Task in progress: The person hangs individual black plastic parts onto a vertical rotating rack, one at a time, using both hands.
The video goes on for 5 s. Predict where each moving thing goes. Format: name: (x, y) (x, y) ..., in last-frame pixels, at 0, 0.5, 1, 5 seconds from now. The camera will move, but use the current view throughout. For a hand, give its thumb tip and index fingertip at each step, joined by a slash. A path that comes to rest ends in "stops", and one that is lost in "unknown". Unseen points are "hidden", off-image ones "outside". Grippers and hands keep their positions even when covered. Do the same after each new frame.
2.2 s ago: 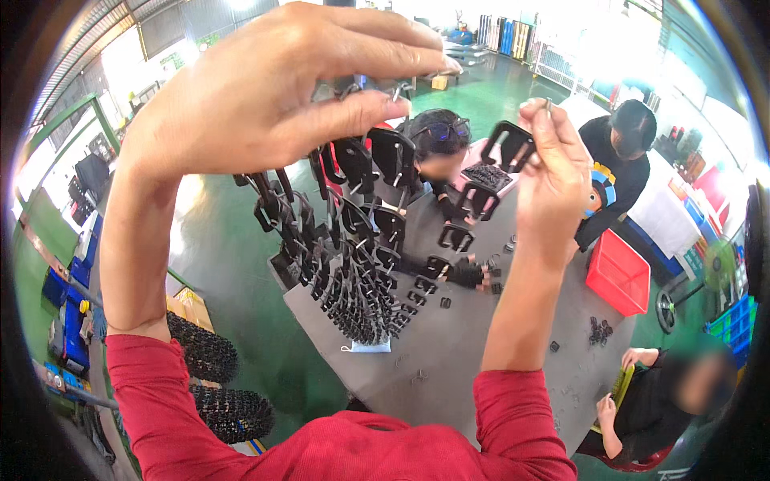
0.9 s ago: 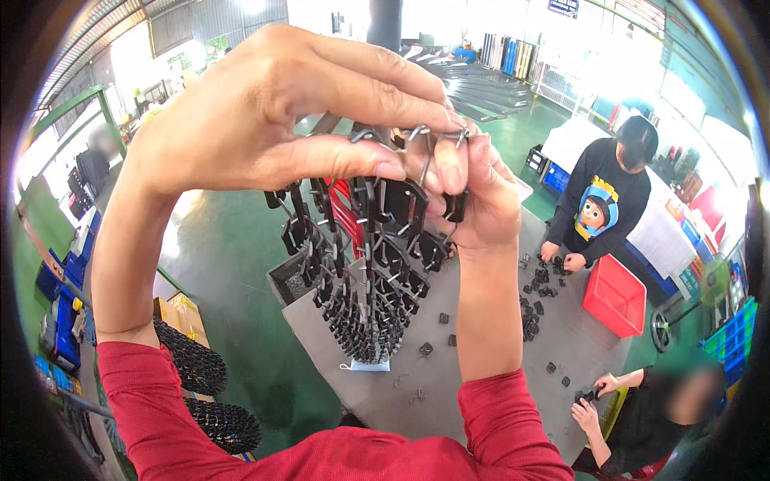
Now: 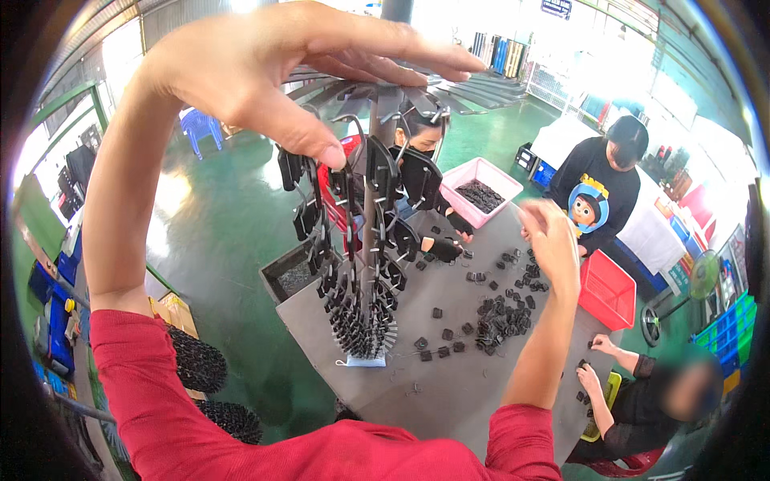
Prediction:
metal rack with spoked discs: (371, 228) (341, 212) (346, 235) (403, 240)
chain of black buckles: (404, 240) (393, 243) (413, 271) hidden
left hand: (340, 174)/(445, 78) (330, 185)/(417, 113) (354, 190)/(422, 117) (354, 123)/(396, 45)
right hand: (521, 215)/(520, 210) (478, 146)/(405, 135) (471, 161)/(436, 182) (485, 296)/(484, 291)

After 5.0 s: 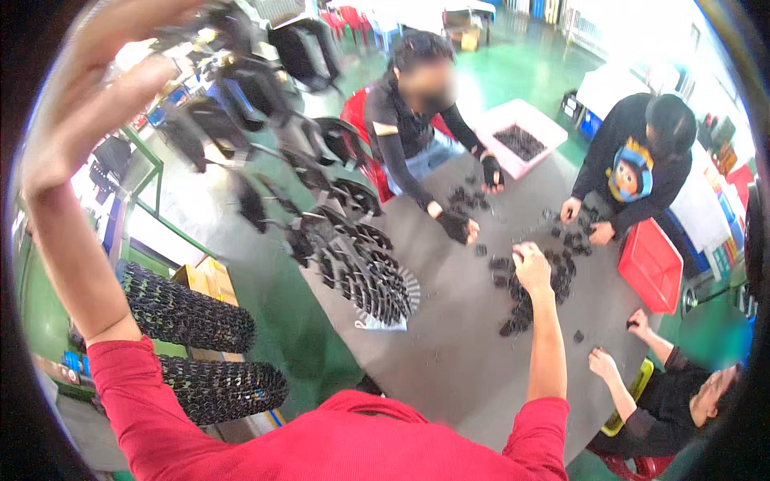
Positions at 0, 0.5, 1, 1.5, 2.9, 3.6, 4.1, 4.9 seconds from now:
metal rack with spoked discs: (301, 210) (242, 238) (235, 226) (223, 226) (246, 248) (236, 247) (231, 243) (239, 258)
chain of black buckles: hidden (365, 191) (365, 174) (364, 204) hidden hidden hidden hidden
chain of black buckles: hidden hidden hidden (279, 216) (350, 257) (352, 240) (400, 271) hidden
left hand: (153, 85)/outside (204, 93)/outside (218, 86)/outside (194, 126)/outside (209, 48)/outside (180, 79)/outside (178, 69)/outside (173, 87)/outside
right hand: (516, 256)/(515, 250) (354, 12)/(336, 12) outside/(348, 12) outside/(371, 7) outside/(415, 7) (440, 0)/(345, 7) (486, 60)/(475, 91) (458, 64)/(398, 65)

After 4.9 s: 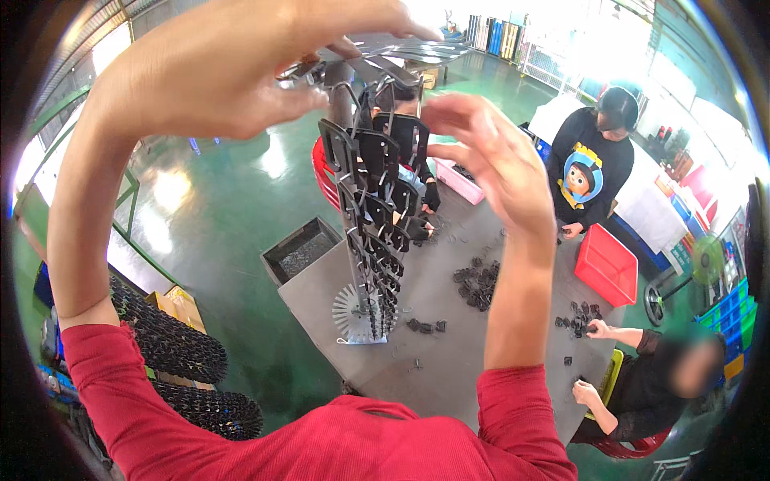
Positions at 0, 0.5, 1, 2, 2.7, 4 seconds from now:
metal rack with spoked discs: (353, 210) (354, 217) (352, 203) (351, 191) (357, 190) (330, 202)
chain of black buckles: (407, 214) (419, 211) (460, 248) hidden hidden hidden
chain of black buckles: (379, 216) (379, 216) (379, 216) (417, 209) (423, 208) (452, 307)
left hand: (316, 82)/(437, 37) (317, 79)/(424, 74) (328, 64)/(423, 57) (330, 84)/(415, 67) (334, 83)/(426, 70) (299, 75)/(404, 37)
right hand: (479, 113)/(435, 108) (465, 94)/(396, 90) (495, 126)/(481, 143) (459, 90)/(407, 108) (447, 89)/(419, 115) (509, 171)/(508, 168)

